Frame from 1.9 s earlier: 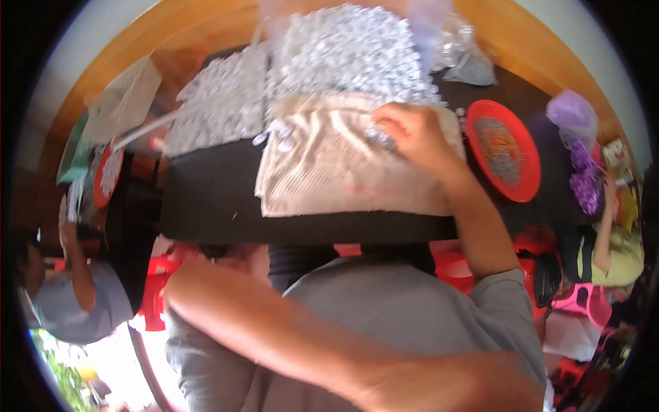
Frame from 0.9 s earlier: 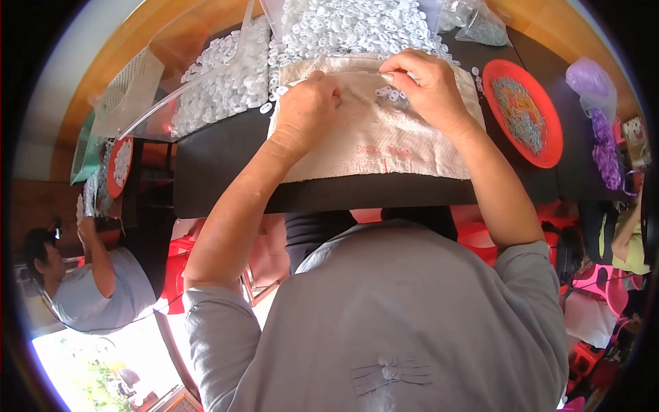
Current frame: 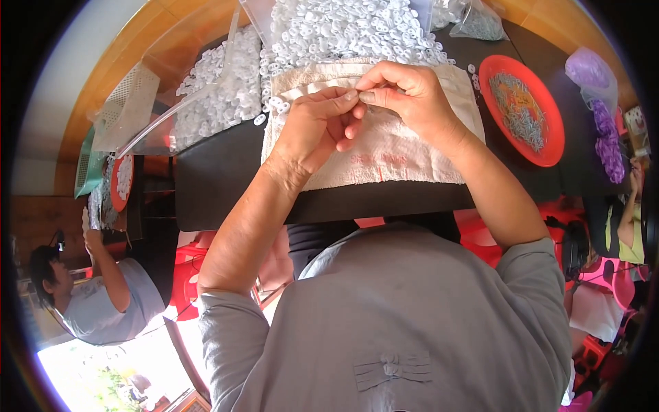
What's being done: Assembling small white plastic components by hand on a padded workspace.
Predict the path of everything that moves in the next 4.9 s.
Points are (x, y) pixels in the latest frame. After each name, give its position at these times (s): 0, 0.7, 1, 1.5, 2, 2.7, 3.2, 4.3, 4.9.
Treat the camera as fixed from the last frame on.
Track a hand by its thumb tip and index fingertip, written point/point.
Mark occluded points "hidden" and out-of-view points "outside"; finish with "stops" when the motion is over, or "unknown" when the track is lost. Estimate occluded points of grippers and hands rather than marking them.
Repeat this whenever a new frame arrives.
small white oval plastic piece: hidden hidden hidden (345, 91) (330, 89) (336, 90) (336, 91) hidden hidden
left hand: (352, 93)/(360, 100) (380, 94)/(374, 89) (367, 91)/(364, 90) (337, 89)/(340, 94) (329, 92)/(332, 98) (335, 94)/(338, 101) (334, 96)/(337, 99) (348, 94)/(345, 96) (355, 96)/(348, 95)
right hand: (366, 95)/(360, 88) (387, 67)/(385, 64) (386, 68)/(384, 67) (355, 90)/(355, 91) (351, 80)/(347, 80) (350, 86)/(349, 86) (352, 86)/(352, 86) (355, 83)/(350, 79) (303, 230)/(280, 220)

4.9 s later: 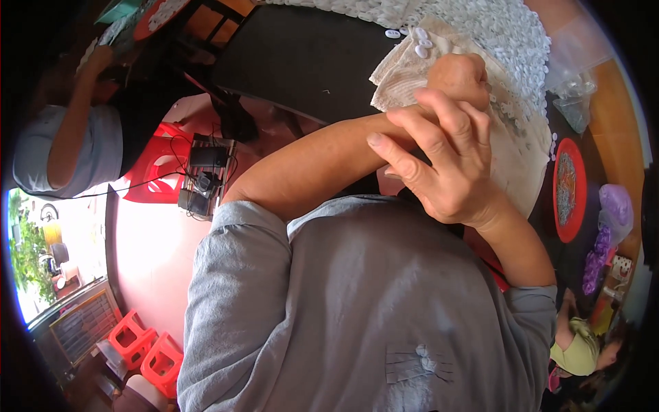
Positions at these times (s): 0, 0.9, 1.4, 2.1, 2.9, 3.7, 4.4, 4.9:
right hand: (402, 163)/(389, 136) (424, 167)/(421, 151) (472, 321)/(476, 316) (560, 286)/(568, 271) (578, 324)/(582, 313) (575, 216)/(567, 185) (506, 89)/(504, 86) (490, 92)/(488, 92)

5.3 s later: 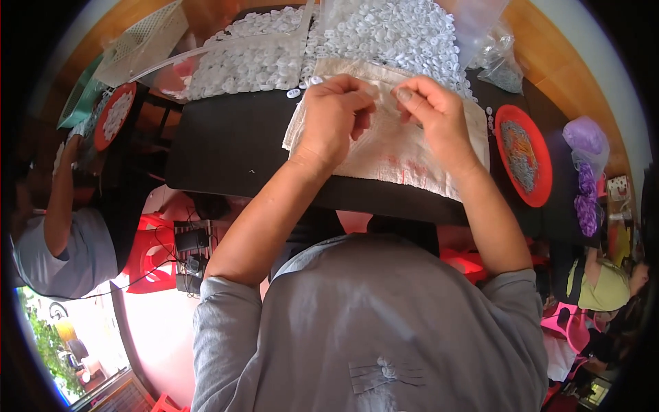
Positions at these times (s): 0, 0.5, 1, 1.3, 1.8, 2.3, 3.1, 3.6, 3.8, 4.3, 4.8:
small white oval plastic piece: (395, 91) (354, 85) hidden hidden hidden hidden hidden hidden hidden hidden hidden
small white oval plastic piece: hidden hidden hidden (369, 105) (376, 99) (383, 93) (395, 73) (392, 78) (389, 81) (398, 82) (405, 90)
left hand: (372, 90)/(373, 96) (349, 139)/(345, 140) (350, 140)/(345, 137) (351, 139)/(347, 136) (346, 138)/(342, 138) (345, 132)/(342, 133) (382, 73)/(382, 78) (385, 82)/(383, 84) (386, 84)/(384, 86) (394, 85)/(390, 91) (411, 97)/(404, 82)
right hand: (402, 93)/(398, 94) (362, 80)/(356, 76) (336, 94)/(330, 90) (378, 102)/(368, 97) (380, 101)/(383, 100) (392, 95)/(388, 89) (401, 75)/(395, 70) (403, 78)/(394, 77) (400, 80)/(394, 83) (408, 79)/(402, 87) (416, 84)/(410, 95)

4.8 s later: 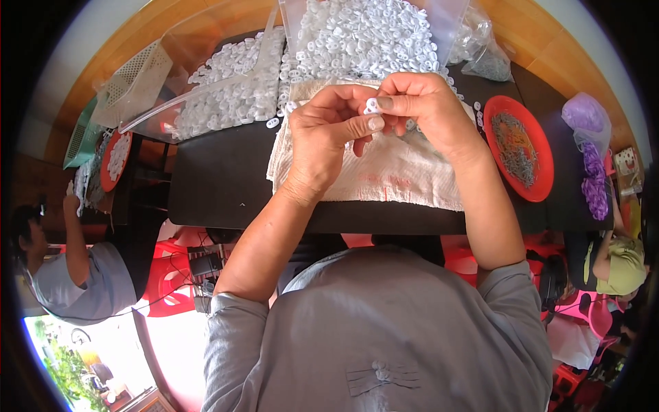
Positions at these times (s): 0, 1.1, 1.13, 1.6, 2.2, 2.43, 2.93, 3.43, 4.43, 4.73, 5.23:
small white oval plastic piece: (372, 106) (369, 106) (369, 106) (369, 115) (349, 105) (217, 22) hidden hidden hidden hidden hidden
left hand: (378, 113)/(370, 97) (383, 122)/(362, 99) (383, 122)/(362, 98) (387, 130)/(370, 108) (362, 109)/(346, 101) (233, 21)/(219, 24) (348, 143)/(341, 135) (340, 149)/(330, 142) (353, 102)/(356, 106) (355, 103)/(358, 108) (365, 112)/(363, 114)
right hand: (381, 98)/(379, 109) (379, 96)/(373, 107) (380, 94)/(374, 105) (381, 104)/(377, 116) (367, 100)/(361, 113) (383, 83)/(375, 87) (395, 98)/(395, 96) (443, 148)/(442, 146) (380, 106)/(373, 102) (379, 106)/(370, 99) (377, 112)/(368, 108)

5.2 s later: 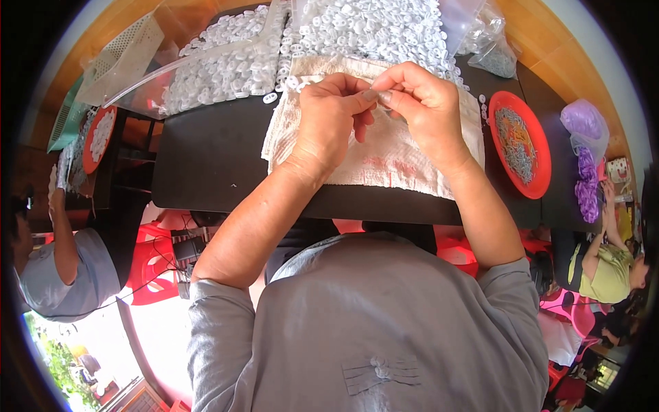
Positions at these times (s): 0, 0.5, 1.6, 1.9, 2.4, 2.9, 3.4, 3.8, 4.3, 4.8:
small white oval plastic piece: hidden hidden hidden (423, 70) (413, 75) (388, 84) (387, 85) (386, 89) (383, 89) (392, 87)
left hand: (373, 92)/(371, 94) (366, 88)/(366, 91) (368, 92)/(367, 97) (364, 96)/(363, 98) (373, 92)/(371, 98) (376, 96)/(374, 101) (376, 97)/(375, 104) (377, 93)/(376, 100) (379, 93)/(376, 101) (390, 94)/(386, 98)
right hand: (386, 94)/(377, 88) (396, 75)/(392, 74) (430, 55)/(430, 60) (425, 74)/(428, 68) (420, 72)/(410, 71) (398, 81)/(388, 81) (396, 84)/(385, 83) (402, 78)/(385, 80) (392, 82)/(383, 87) (402, 78)/(395, 87)

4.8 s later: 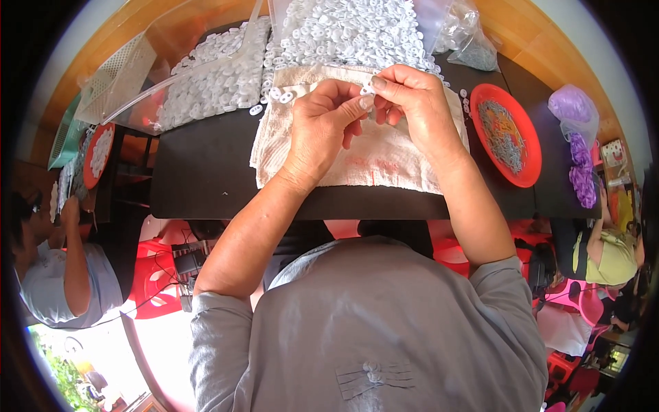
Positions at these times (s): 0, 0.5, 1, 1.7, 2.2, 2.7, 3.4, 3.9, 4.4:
small white oval plastic piece: (368, 90) (360, 89) (366, 92) (370, 102) (367, 111) (336, 85) hidden hidden hidden
left hand: (366, 96)/(363, 100) (356, 94)/(357, 99) (366, 102)/(359, 97) (375, 118)/(370, 91) (381, 124)/(366, 107) (342, 89)/(331, 80) (256, 306)/outside outside/(484, 87) (368, 110)/(365, 107)
right hand: (376, 79)/(371, 90) (368, 86)/(364, 96) (375, 82)/(371, 95) (379, 88)/(377, 106) (374, 100)/(373, 119) (371, 81)/(365, 97) (591, 312)/(595, 300) (594, 348)/(600, 348) unknown

